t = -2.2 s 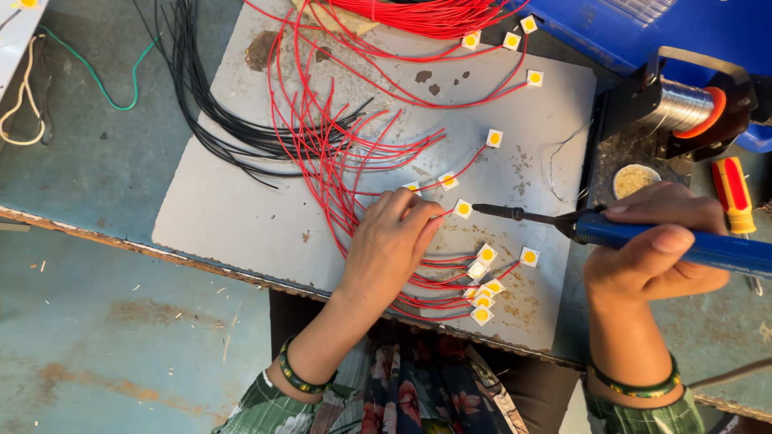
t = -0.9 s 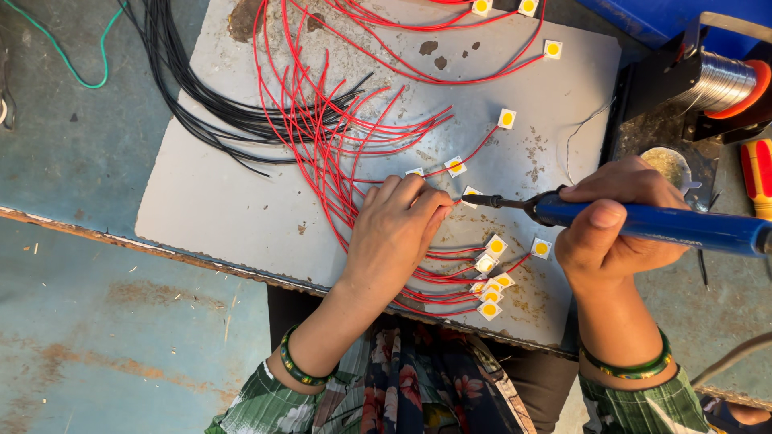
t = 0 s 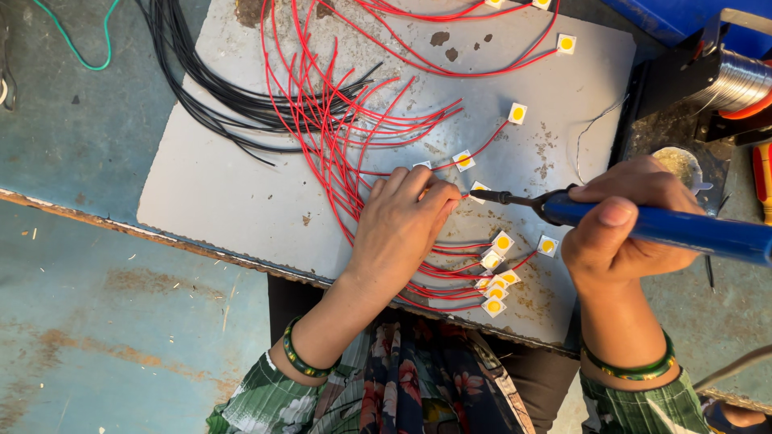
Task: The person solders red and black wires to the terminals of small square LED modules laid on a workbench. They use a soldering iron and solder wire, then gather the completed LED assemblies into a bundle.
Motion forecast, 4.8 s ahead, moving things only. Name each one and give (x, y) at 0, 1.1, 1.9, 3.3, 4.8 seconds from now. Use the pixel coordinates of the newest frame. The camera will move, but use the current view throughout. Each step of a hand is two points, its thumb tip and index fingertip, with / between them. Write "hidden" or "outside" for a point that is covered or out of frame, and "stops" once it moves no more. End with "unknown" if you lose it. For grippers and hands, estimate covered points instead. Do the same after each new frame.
blue soldering iron: (615, 218) (601, 234) (622, 218) (652, 196) (666, 186)
square white and yellow LED module: (463, 160) (463, 160) (463, 160) (463, 160) (448, 185)
left hand: (454, 208)/(450, 200) (455, 207)/(454, 198) (455, 208)/(454, 197) (448, 213)/(440, 195) (427, 203)/(431, 189)
right hand: (610, 203)/(606, 192) (571, 220)/(578, 202) (645, 215)/(637, 190) (741, 198)/(682, 179) (768, 190)/(693, 176)

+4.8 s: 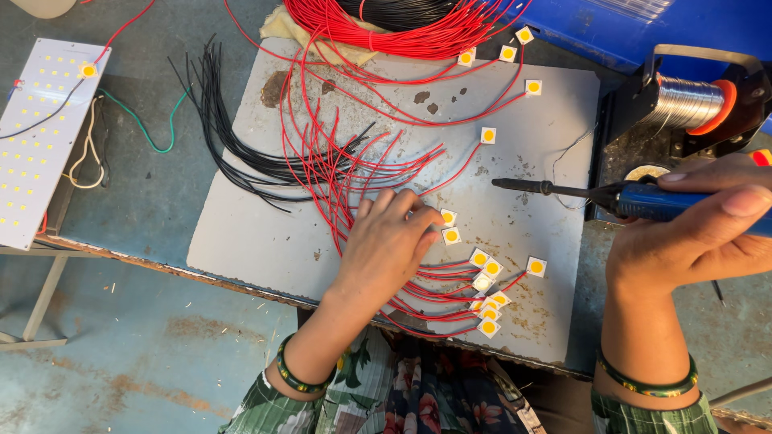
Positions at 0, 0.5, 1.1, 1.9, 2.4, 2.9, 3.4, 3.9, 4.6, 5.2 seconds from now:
blue soldering iron: (651, 203) (648, 202) (641, 199) (641, 199) (639, 200) (632, 203) (632, 202) (635, 200) (628, 207) (598, 243)
square white and yellow LED module: hidden hidden (416, 206) (417, 209) (411, 231) (416, 233) (429, 232) (429, 232) (429, 232) hidden
thin red wire: hidden hidden hidden hidden hidden hidden hidden (436, 149) (423, 163) (445, 239)
left hand: (435, 236)/(437, 223) (446, 247)/(439, 230) (413, 217)/(408, 208) (416, 220)/(422, 201) (417, 219)/(389, 217) (413, 245)/(405, 228) (419, 228)/(401, 213) (435, 154)/(426, 144) (420, 176)/(414, 171) (441, 244)/(439, 237)
right hand: (741, 197)/(681, 191) (741, 196)/(682, 192) (736, 194)/(674, 195) (727, 191)/(668, 195) (723, 189)/(664, 193) (714, 186)/(658, 191) (713, 191)/(659, 195) (717, 194)/(662, 194) (703, 200)/(665, 189) (611, 238)/(600, 218)

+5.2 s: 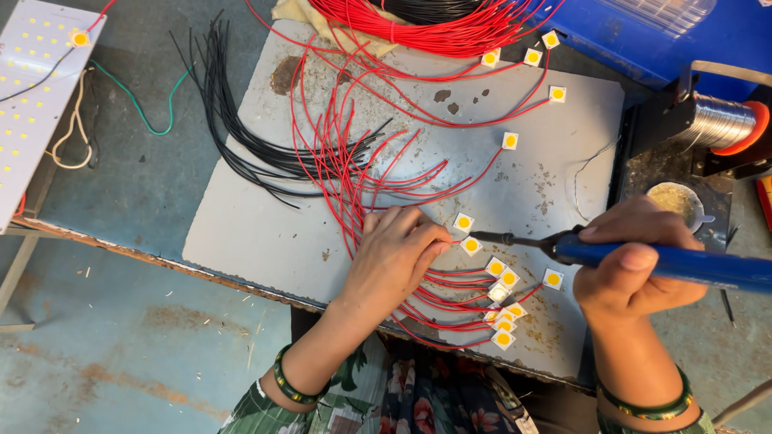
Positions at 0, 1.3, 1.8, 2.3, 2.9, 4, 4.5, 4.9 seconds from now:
blue soldering iron: (615, 257) (597, 275) (589, 277) (586, 291) (604, 284) (599, 280) stops
thin red wire: (451, 242) (460, 247) stops
left hand: (448, 247)/(445, 240) (454, 254)/(452, 243) (452, 253)/(456, 241) (452, 255)/(460, 239) stops
right hand: (634, 254)/(616, 231) (590, 271)/(584, 246) (573, 268)/(572, 248) (551, 274)/(561, 261) (595, 280)/(592, 252) (589, 281)/(592, 248) (582, 275)/(585, 246) (579, 280)/(582, 253)

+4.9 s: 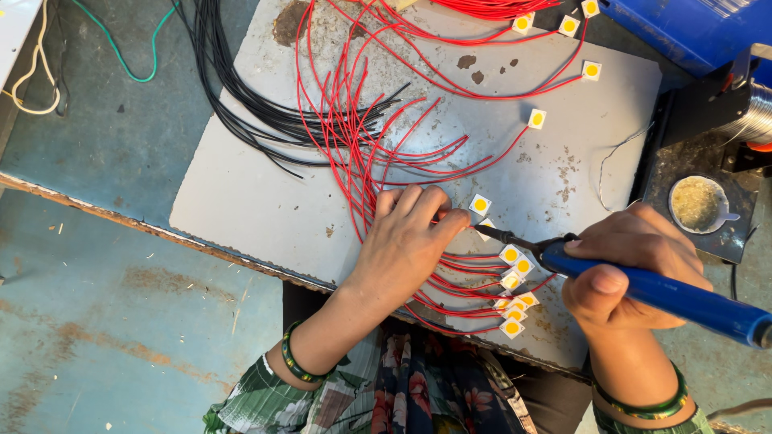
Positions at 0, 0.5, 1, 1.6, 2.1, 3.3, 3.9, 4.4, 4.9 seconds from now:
blue soldering iron: (613, 275) (617, 274) (612, 289) (644, 254) (657, 249) (648, 240) (632, 250) (616, 235) (601, 243)
square white and yellow LED module: (486, 229) (486, 229) (486, 229) (486, 229) (495, 231) (506, 242) stops
thin red wire: (470, 227) (472, 227) (470, 226) (470, 227) (482, 231) (458, 252) stops
thin red wire: hidden hidden hidden hidden hidden (447, 142) (430, 197) (442, 220) (446, 222)
left hand: (451, 234)/(466, 218) (456, 234)/(467, 218) (453, 233)/(466, 219) (456, 234)/(467, 218) (460, 241)/(468, 231) (425, 147)/(428, 134) (425, 204)/(421, 196) (436, 228)/(432, 218) (438, 233)/(433, 223)
right hand: (601, 275)/(598, 244) (606, 275)/(607, 241) (601, 285)/(593, 257) (691, 260)/(667, 234) (730, 259)/(684, 229) (691, 238)/(661, 217) (655, 251)/(633, 225) (616, 230)/(595, 210) (590, 236)/(578, 214)

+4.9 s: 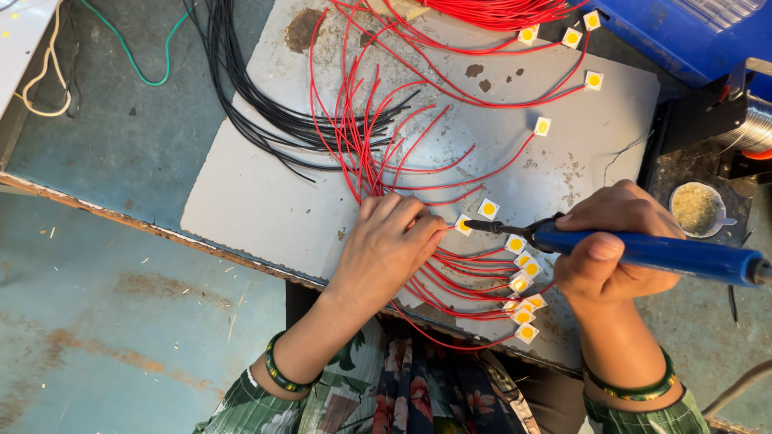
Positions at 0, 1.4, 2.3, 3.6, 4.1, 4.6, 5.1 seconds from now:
blue soldering iron: (606, 246) (589, 258) (590, 258) (582, 252) (582, 251) (599, 260) (666, 202)
right hand: (597, 239)/(582, 218) (569, 251)/(562, 227) (576, 247)/(567, 227) (551, 229)/(557, 225) (548, 226)/(556, 225) (591, 245)/(586, 225) (734, 220)/(700, 195)

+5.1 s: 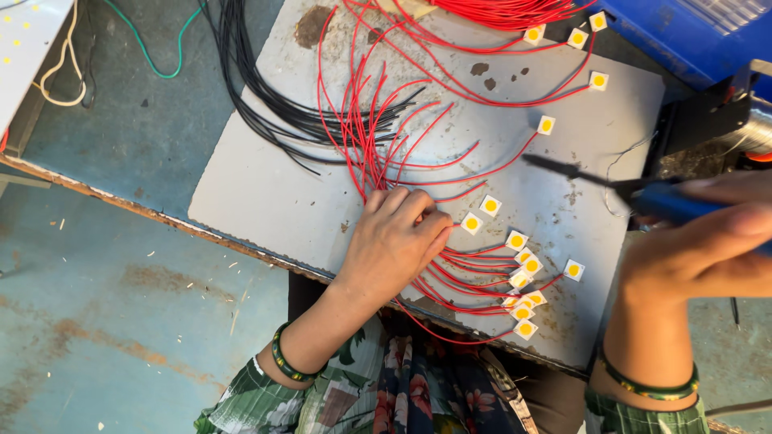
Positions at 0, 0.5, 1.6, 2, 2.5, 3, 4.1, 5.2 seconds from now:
blue soldering iron: (669, 204) (691, 194) (675, 200) (639, 212) (622, 219) (614, 221) (609, 207) (606, 206)
thin red wire: hidden hidden (456, 151) (457, 205) (462, 212) (464, 215) (464, 206) (467, 206)
left hand: (449, 232)/(443, 226) (460, 191)/(451, 183) (444, 166)/(443, 154) (450, 214)/(447, 204) (457, 220)/(451, 213) (459, 221)/(453, 214) (453, 211)/(452, 209) (452, 210)/(451, 208)
right hand: (737, 222)/(704, 197) outside/(706, 181) (727, 189)/(674, 178) (645, 196)/(616, 191) (612, 204)/(591, 197) (601, 205)/(584, 200) (605, 180)/(587, 195) (595, 180)/(583, 195)

